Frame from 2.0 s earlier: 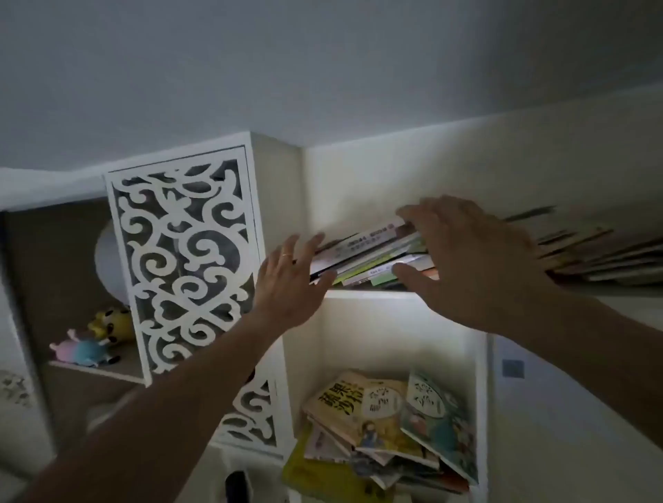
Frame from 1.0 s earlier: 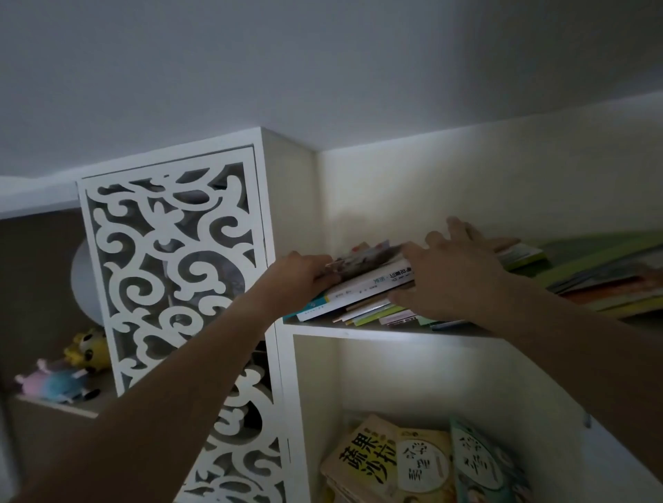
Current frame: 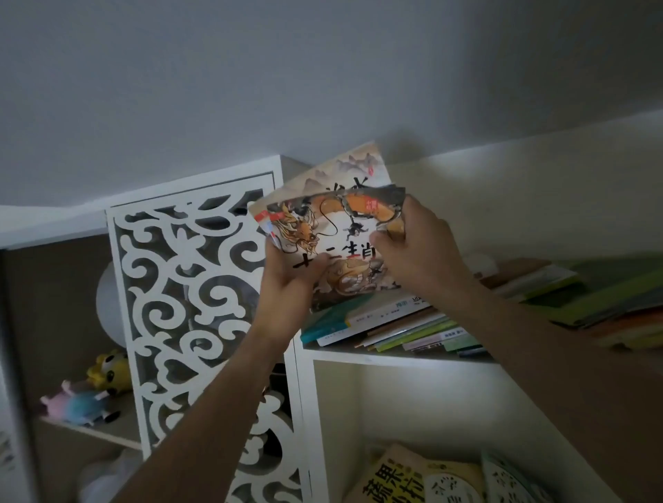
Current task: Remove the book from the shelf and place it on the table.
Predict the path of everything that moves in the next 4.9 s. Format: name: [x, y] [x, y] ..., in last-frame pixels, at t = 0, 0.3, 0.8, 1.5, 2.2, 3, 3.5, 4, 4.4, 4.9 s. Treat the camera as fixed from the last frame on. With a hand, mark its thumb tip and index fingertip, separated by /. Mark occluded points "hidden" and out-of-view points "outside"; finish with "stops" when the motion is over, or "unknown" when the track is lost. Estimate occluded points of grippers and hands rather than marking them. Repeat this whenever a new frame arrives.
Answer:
picture books with dragon cover: [334, 233] [372, 326] outside hidden hidden hidden hidden hidden hidden hidden
white-teal textbook and brown book pair: [363, 314] [363, 314] [363, 314] [363, 314] [363, 314] [363, 314] [363, 314] [425, 281] [413, 273] [319, 245]
left hand: [325, 258]/[304, 227] [350, 353]/[314, 322] outside unknown
right hand: [379, 230]/[383, 216] [437, 334]/[440, 296] outside unknown

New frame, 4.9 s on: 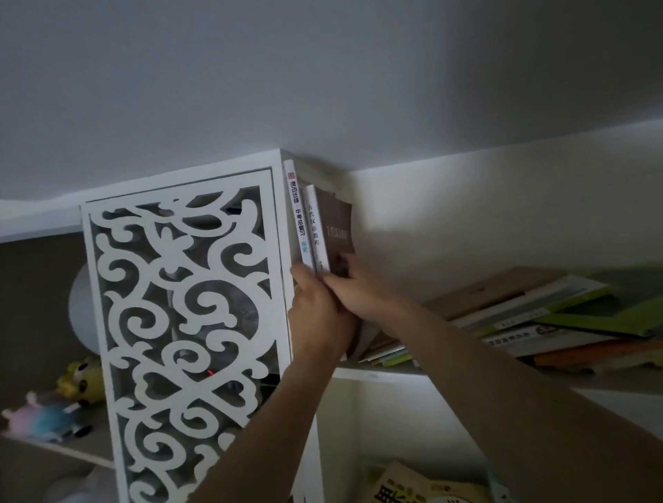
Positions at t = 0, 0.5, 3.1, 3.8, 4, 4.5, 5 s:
white-teal textbook and brown book pair: [319, 249] [323, 271] [318, 267] stops
thin books with tan, lime and white spines: [497, 306] [497, 306] [380, 226] [352, 256] [355, 253] [344, 246] [344, 246]
thin green books: [616, 306] [616, 306] [540, 219] [388, 273] [389, 265] [361, 231] [361, 231]
paperbacks with green-white and orange spines: [570, 347] [570, 347] [570, 347] [570, 347] [570, 347] [570, 347] outside
left hand: [337, 284]/[314, 274] [371, 331]/[341, 299] [395, 248]/[360, 252] [396, 300]/[337, 263] [393, 307]/[367, 268] [524, 371]/[475, 297] [660, 368]/[572, 277]
right hand: [309, 269]/[327, 256] [386, 341]/[388, 312] [586, 167]/[565, 181] [389, 288]/[389, 270] [383, 282]/[384, 267] [497, 324]/[481, 281] outside

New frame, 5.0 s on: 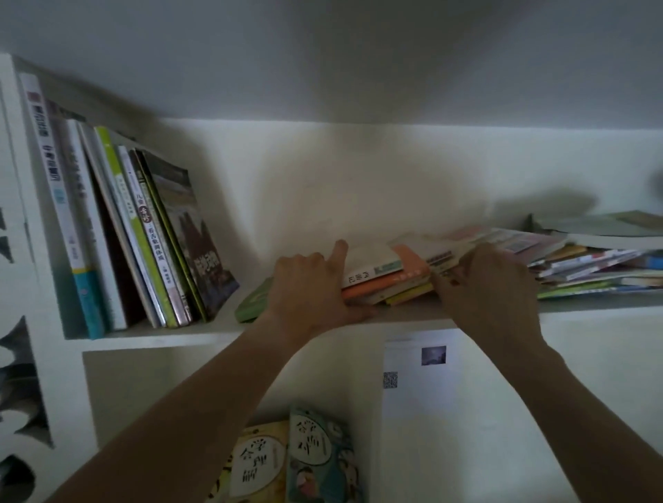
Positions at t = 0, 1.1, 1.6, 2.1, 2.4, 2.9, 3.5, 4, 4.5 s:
paperbacks with green-white and orange spines: [373, 275] [180, 198] [165, 216] [170, 230] [162, 187] stops
cream paperback: [445, 261] [241, 195] [209, 237] [213, 240] [212, 239] [273, 232] [273, 231] [259, 227] [210, 240]
picture books with pink maiden cover: hidden [217, 209] [218, 233] [218, 257] [222, 257] [222, 257] [235, 264] [225, 247] [105, 333]
left hand: [378, 303]/[339, 239] [240, 230]/[170, 188] [232, 236]/[180, 189] [217, 290]/[164, 236] [208, 284]/[192, 235] [235, 247]/[200, 209] [236, 238]/[200, 206] [232, 236]/[209, 213] [86, 323]/[29, 291]
right hand: [434, 272]/[466, 276] [215, 313]/[241, 233] [216, 306]/[225, 239] [217, 296]/[235, 268] [224, 279]/[247, 252] [283, 276]/[294, 250] [282, 275]/[288, 253] [265, 275]/[270, 246] [226, 282]/[217, 261]

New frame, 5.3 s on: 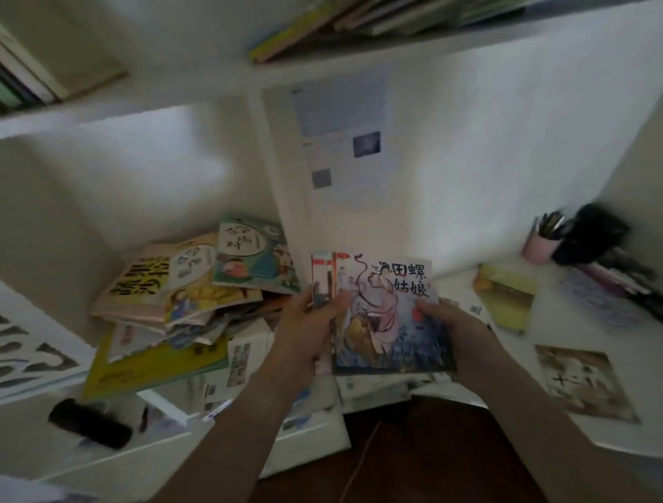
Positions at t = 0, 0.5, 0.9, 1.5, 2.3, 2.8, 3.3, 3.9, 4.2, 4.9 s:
picture books with pink maiden cover: [383, 314] [525, 341] [562, 360] [606, 381] [593, 370] [579, 378] hidden hidden hidden hidden
yellow workbook: [150, 365] [150, 365] [150, 365] [150, 365] [150, 365] [150, 365] [150, 365] [150, 365] [155, 362] [186, 368]
white and teal math workbook: [135, 340] [135, 340] [135, 340] [135, 340] [135, 340] [135, 340] [135, 340] [135, 340] [135, 340] [156, 315]
pile of books with salad cookbook and cartoon covers: [197, 275] [197, 275] [197, 275] [197, 275] [197, 275] [197, 275] [197, 275] [197, 275] [196, 272] [171, 257]
left hand: [350, 295]/[351, 297] [487, 306]/[497, 320] [518, 316]/[523, 330] [588, 369]/[561, 339] [563, 371]/[557, 366] [527, 374]/[510, 362] [347, 406]/[341, 397] [93, 387]/[107, 386] [110, 372]/[96, 374] [124, 362]/[123, 355]
right hand: [415, 306]/[402, 300] [561, 342]/[536, 338] [600, 374]/[578, 366] [628, 396]/[614, 379] [615, 377]/[626, 375] [589, 379]/[596, 372] [398, 383]/[390, 367] [201, 350]/[211, 314] [151, 349]/[150, 293] [158, 278]/[181, 257]

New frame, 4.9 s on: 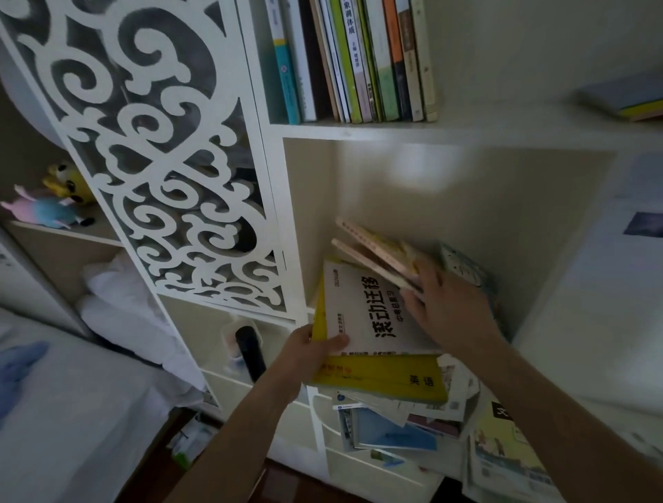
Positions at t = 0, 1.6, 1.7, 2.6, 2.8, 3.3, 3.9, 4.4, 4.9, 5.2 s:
white-teal textbook and brown book pair: [293, 62] [293, 62] [293, 62] [315, 8] [329, 5] [338, 20] [328, 55] stops
thin books with tan, lime and white spines: [347, 62] [347, 62] [347, 62] outside outside outside [370, 63] stops
thin green books: [371, 62] [371, 62] [371, 62] outside outside outside [391, 50] stops
paperbacks with green-white and orange spines: [396, 62] [396, 62] [396, 62] outside outside outside [417, 53] stops
cream paperback: [426, 60] [426, 60] [426, 60] outside outside outside [431, 89] stops
yellow workbook: [378, 368] [298, 284] [310, 252] outside outside outside outside outside [293, 81] [293, 81]
white and teal math workbook: [373, 309] hidden hidden hidden hidden hidden hidden hidden [342, 323] [342, 323]
pile of books with salad cookbook and cartoon covers: [409, 268] [412, 282] stops
right hand: [407, 285]/[425, 274] [414, 344]/[411, 306] [375, 334]/[381, 290] [285, 29]/outside [306, 27]/outside [320, 17]/outside outside [328, 49]/outside [374, 352]/[403, 298] [388, 343]/[404, 300]

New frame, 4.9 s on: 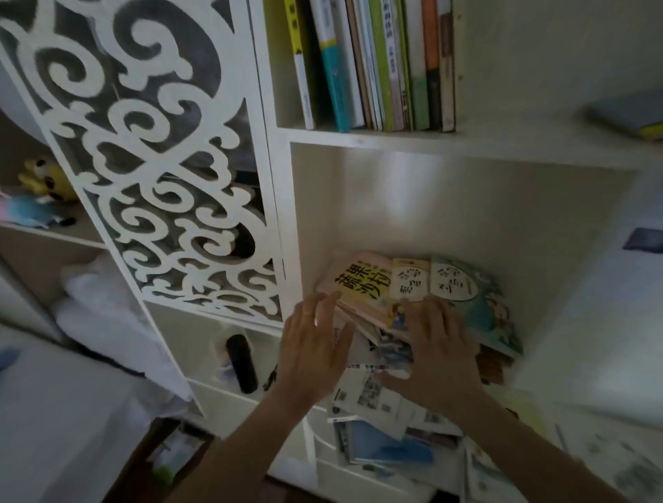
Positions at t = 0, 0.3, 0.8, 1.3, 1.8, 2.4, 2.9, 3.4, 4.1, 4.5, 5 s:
thin books with tan, lime and white spines: [381, 64] [381, 64] [381, 64] [381, 64] [381, 64] [381, 64] [381, 64] [381, 64] [381, 64] [381, 64] [332, 16]
thin green books: [405, 64] [405, 64] [405, 64] [405, 64] [405, 64] [405, 64] [405, 64] [405, 64] [405, 64] [405, 64] outside
paperbacks with green-white and orange spines: [431, 64] [431, 64] [431, 64] [431, 64] [431, 64] [431, 64] [431, 64] [431, 64] [431, 64] [431, 64] outside
cream paperback: [460, 64] [460, 64] [460, 64] [460, 64] [460, 64] [460, 64] [460, 64] [460, 64] [460, 64] [460, 64] outside
white and teal math workbook: [347, 342] [347, 342] [364, 327] [357, 352] [356, 356] [389, 353] [332, 380] [470, 351] outside hidden hidden
pile of books with salad cookbook and cartoon covers: [416, 296] [416, 296] [411, 268] [416, 298] [416, 299] [396, 275] [421, 299] [441, 295] [541, 277] [541, 277] hidden
left hand: [353, 322]/[339, 294] [355, 335]/[315, 309] [354, 342]/[330, 322] [353, 357]/[348, 351] [352, 356]/[347, 348] [341, 359]/[333, 340] [275, 296]/[278, 295] [312, 162]/[323, 167] [297, 64]/[239, 14] outside outside
right hand: [377, 367]/[406, 311] [392, 358]/[408, 312] [434, 279]/[450, 285] [382, 360]/[423, 323] [382, 361]/[420, 319] [408, 300]/[424, 274] [394, 366]/[411, 320] [506, 272]/[497, 294] outside [335, 61]/outside [323, 43]/outside

